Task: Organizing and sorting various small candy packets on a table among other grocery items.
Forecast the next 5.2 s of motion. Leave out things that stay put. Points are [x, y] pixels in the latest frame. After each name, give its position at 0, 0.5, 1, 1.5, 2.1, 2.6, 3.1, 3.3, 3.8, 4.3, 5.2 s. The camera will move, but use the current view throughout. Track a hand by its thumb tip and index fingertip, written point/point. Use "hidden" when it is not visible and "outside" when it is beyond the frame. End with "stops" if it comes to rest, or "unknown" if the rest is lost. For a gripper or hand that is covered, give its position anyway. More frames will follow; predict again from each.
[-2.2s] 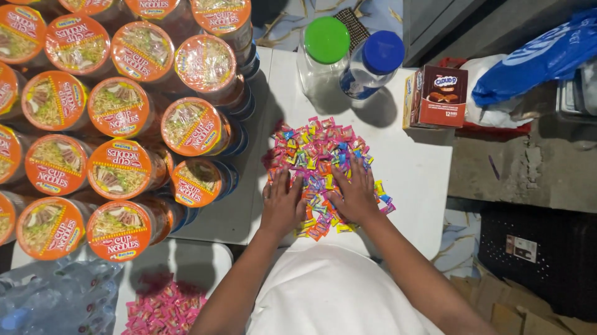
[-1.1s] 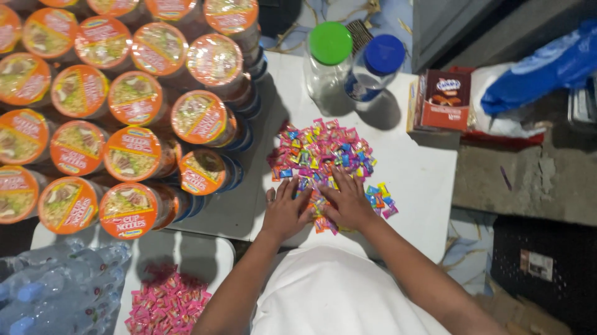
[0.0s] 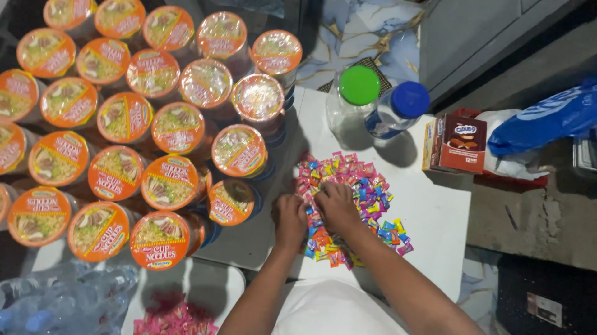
pink candy packet: hidden [316, 233] [354, 242] [377, 238] [361, 256] [301, 290] outside outside outside hidden hidden
pink candy packet: hidden [351, 209] [363, 231] [387, 231] [384, 252] [315, 280] outside outside outside hidden hidden
left hand: [303, 206]/[300, 199] [326, 229]/[325, 223] [359, 245]/[361, 242] [378, 240]/[377, 234] [358, 257]/[357, 255] [297, 298]/[294, 283] outside outside outside outside outside
right hand: [319, 206]/[318, 199] [342, 217]/[346, 196] [367, 231]/[363, 226] [390, 233]/[386, 230] [395, 243]/[377, 236] [322, 282]/[308, 271] outside outside outside [182, 322]/[160, 317] outside

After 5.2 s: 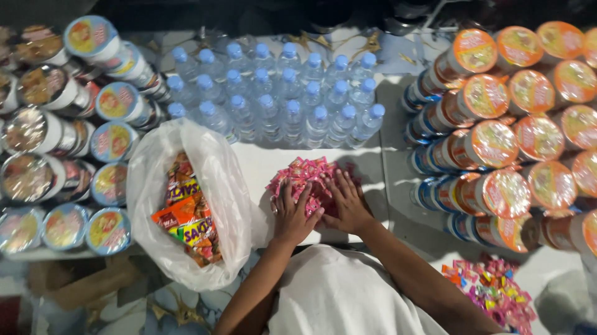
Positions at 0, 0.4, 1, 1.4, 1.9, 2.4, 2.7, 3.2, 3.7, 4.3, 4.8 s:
left hand: [322, 211]/[309, 183] [311, 204]/[310, 186] [370, 251]/[376, 242] [434, 324]/[441, 320] [465, 285]/[472, 279] [463, 279]/[464, 273] [463, 282]/[463, 272] outside outside outside outside
right hand: [322, 217]/[329, 179] [337, 218]/[365, 188] [387, 278]/[425, 262] outside [471, 329]/[475, 328] [468, 304]/[477, 303] [468, 304]/[473, 309] outside outside outside outside

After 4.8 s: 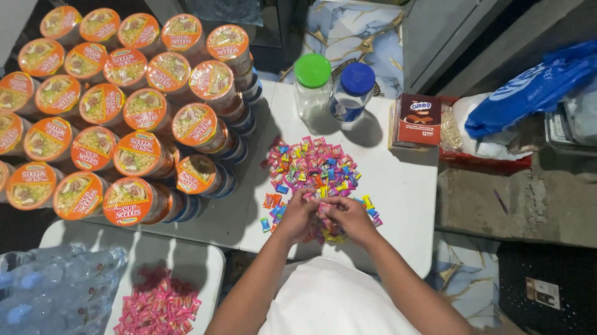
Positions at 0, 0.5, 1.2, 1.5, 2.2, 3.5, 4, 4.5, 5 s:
pink candy packet: [312, 197] [315, 200] [321, 201] [330, 204] [327, 215] outside outside hidden hidden
pink candy packet: [325, 207] [328, 202] [337, 204] [345, 206] [342, 213] [155, 334] [135, 321] hidden hidden
left hand: [315, 200]/[316, 191] [316, 197]/[316, 192] [319, 200]/[326, 198] [323, 200]/[330, 203] [322, 216]/[328, 215] outside outside outside outside
right hand: [327, 208]/[322, 203] [330, 206]/[326, 198] [343, 207]/[339, 197] [352, 205]/[346, 193] [351, 212]/[342, 203] [155, 325]/[152, 323] [140, 313]/[137, 313] [139, 324]/[120, 325] [138, 330]/outside

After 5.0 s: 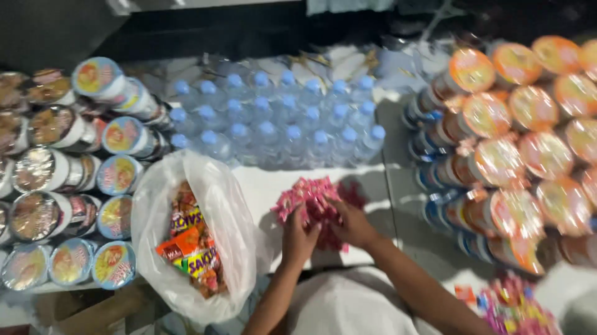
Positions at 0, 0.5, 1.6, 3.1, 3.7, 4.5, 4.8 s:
left hand: [318, 225]/[303, 200] [355, 234]/[349, 210] outside [501, 320]/[508, 308] outside outside outside
right hand: [335, 224]/[327, 197] [366, 250]/[384, 225] outside outside outside outside outside

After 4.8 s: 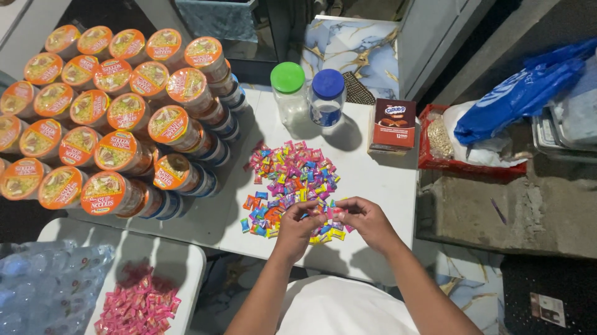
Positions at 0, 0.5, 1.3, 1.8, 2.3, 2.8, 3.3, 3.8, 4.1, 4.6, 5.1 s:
pink candy packet: [319, 213] [319, 214] [279, 232] [151, 327] outside hidden hidden hidden hidden hidden hidden
pink candy packet: [335, 213] [338, 212] [298, 221] [180, 290] [133, 315] hidden hidden hidden hidden hidden hidden
left hand: [322, 218]/[317, 204] [326, 216]/[322, 207] [286, 238]/[280, 224] [161, 324]/[153, 316] outside outside outside [155, 292]/[132, 275] [239, 256]/[232, 235] [280, 230]/[279, 215] [266, 191]/[266, 183]
right hand: [342, 213]/[336, 205] [339, 217]/[338, 206] [298, 230]/[295, 218] [184, 294]/[178, 286] [137, 319]/[132, 313] [133, 331]/[100, 318] [129, 334]/[95, 305] [177, 283]/[162, 240] [273, 246]/[273, 206] [328, 224]/[336, 197] [299, 191]/[298, 172]

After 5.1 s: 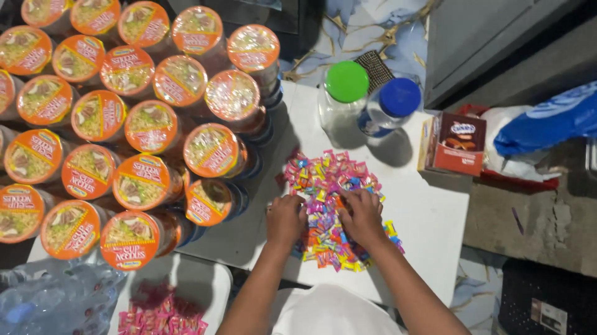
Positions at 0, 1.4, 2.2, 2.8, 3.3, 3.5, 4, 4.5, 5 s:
pink candy packet: hidden [322, 211] [335, 225] [360, 247] [366, 273] [363, 279] [314, 304] outside outside
pink candy packet: hidden [334, 208] [357, 225] [379, 247] [386, 270] [383, 276] [333, 294] outside outside
left hand: [304, 210]/[303, 200] [329, 218]/[324, 205] [339, 231]/[335, 210] [366, 259]/[362, 240] [374, 285]/[366, 265] [370, 287]/[362, 269] [323, 315]/[314, 297] outside outside
right hand: [341, 212]/[342, 190] [339, 214]/[338, 206] [366, 229]/[363, 217] [378, 259]/[374, 238] [386, 282]/[381, 260] [383, 287]/[377, 266] [334, 306]/[326, 288] outside outside

